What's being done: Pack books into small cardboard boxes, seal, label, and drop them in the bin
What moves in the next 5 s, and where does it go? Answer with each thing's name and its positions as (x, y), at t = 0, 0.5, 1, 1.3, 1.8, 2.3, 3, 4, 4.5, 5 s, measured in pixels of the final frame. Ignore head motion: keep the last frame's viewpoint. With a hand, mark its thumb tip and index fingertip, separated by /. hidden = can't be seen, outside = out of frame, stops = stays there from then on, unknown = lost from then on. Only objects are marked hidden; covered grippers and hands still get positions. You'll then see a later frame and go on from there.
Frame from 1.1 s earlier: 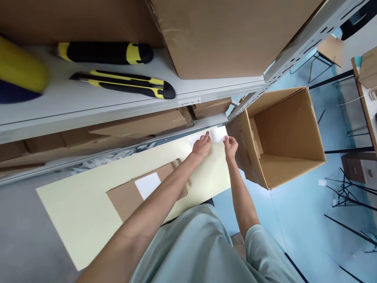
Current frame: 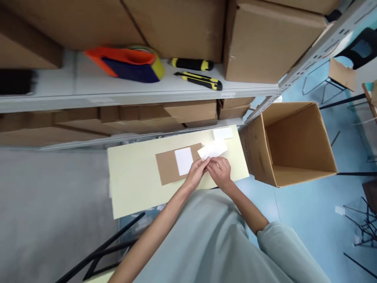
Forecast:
white adhesive label: (213, 149) (183, 190) (176, 204) (174, 211) (174, 211) (175, 210) (169, 202) (136, 189) (109, 193) (92, 206)
label backing paper: hidden hidden hidden hidden hidden hidden hidden (95, 208) outside hidden
left hand: (210, 158)/(212, 163) (175, 193)/(173, 198) (153, 200)/(162, 200) (143, 212)/(156, 208) (151, 218)/(160, 210) (148, 212)/(150, 211) (172, 201)/(177, 199) (59, 227)/(70, 228) outside outside
right hand: (207, 163)/(204, 165) (177, 188)/(184, 182) (173, 200)/(191, 193) (174, 203)/(194, 197) (172, 204)/(193, 198) (173, 204)/(195, 197) (166, 209)/(172, 202) (153, 188)/(162, 189) (106, 200)/(119, 201) (93, 211)/(109, 210)

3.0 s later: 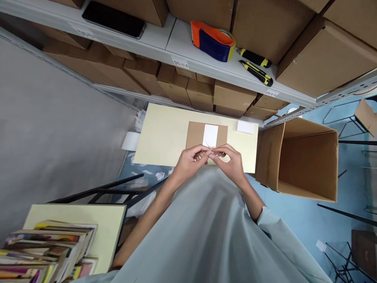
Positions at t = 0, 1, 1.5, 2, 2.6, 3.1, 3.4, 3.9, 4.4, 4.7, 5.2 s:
white adhesive label: (210, 152) (185, 135) (171, 128) (158, 132) (171, 125) (198, 133) (204, 133) (203, 137) (209, 137) stops
label backing paper: hidden (151, 138) (44, 95) hidden hidden hidden hidden hidden hidden hidden hidden
left hand: (212, 153)/(211, 155) (129, 138)/(130, 145) (54, 104)/(54, 108) (89, 82)/(84, 78) (160, 130)/(164, 131) (189, 128)/(188, 133) (198, 130)/(196, 135) (198, 134)/(197, 139) (203, 135)/(203, 137) stops
right hand: (209, 154)/(210, 154) (200, 138)/(202, 143) (171, 131)/(175, 137) (163, 134)/(168, 140) (172, 127)/(175, 133) (208, 137)/(209, 140) (212, 139)/(211, 142) (211, 142)/(211, 144) (217, 141)/(214, 142) stops

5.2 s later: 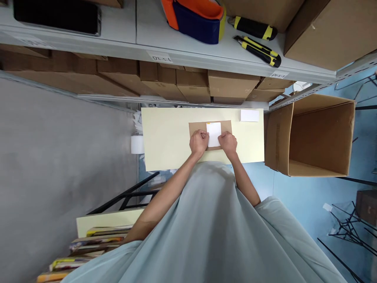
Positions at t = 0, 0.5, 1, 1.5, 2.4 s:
left hand: (207, 134)/(206, 134) (212, 147)/(213, 134) (208, 133)/(211, 122) (205, 145)/(206, 130) (195, 154)/(194, 143)
right hand: (222, 137)/(221, 138) (213, 144)/(213, 133) (212, 131)/(213, 121) (215, 145)/(217, 134) (229, 155)/(236, 147)

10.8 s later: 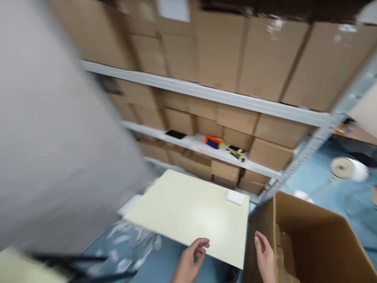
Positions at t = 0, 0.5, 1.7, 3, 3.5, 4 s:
left hand: (207, 255)/(210, 246) outside unknown
right hand: (257, 237)/(255, 234) outside unknown

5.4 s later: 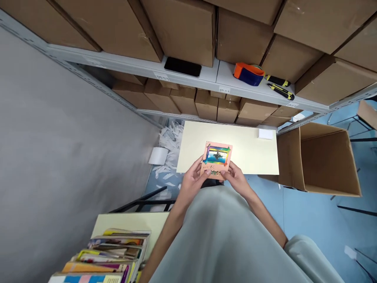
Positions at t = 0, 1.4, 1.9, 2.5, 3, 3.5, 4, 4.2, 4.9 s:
small pink book: (216, 160) (226, 131) (235, 127) (226, 131) (230, 133) (213, 142) (184, 169) (184, 166) (189, 148)
left hand: (210, 169)/(206, 156) (218, 139)/(218, 140) (227, 145)/(229, 138) (217, 143)/(218, 145) (230, 154)/(233, 149) (201, 153)/(205, 152) (178, 157)/(184, 153) (177, 159)/(180, 154) (195, 169)/(196, 160)
right hand: (220, 171)/(216, 163) (237, 135)/(235, 136) (233, 137)/(229, 139) (237, 140)/(235, 136) (227, 145)/(223, 148) (217, 148)/(214, 151) (201, 163)/(197, 164) (199, 162)/(199, 157) (195, 155)/(195, 153)

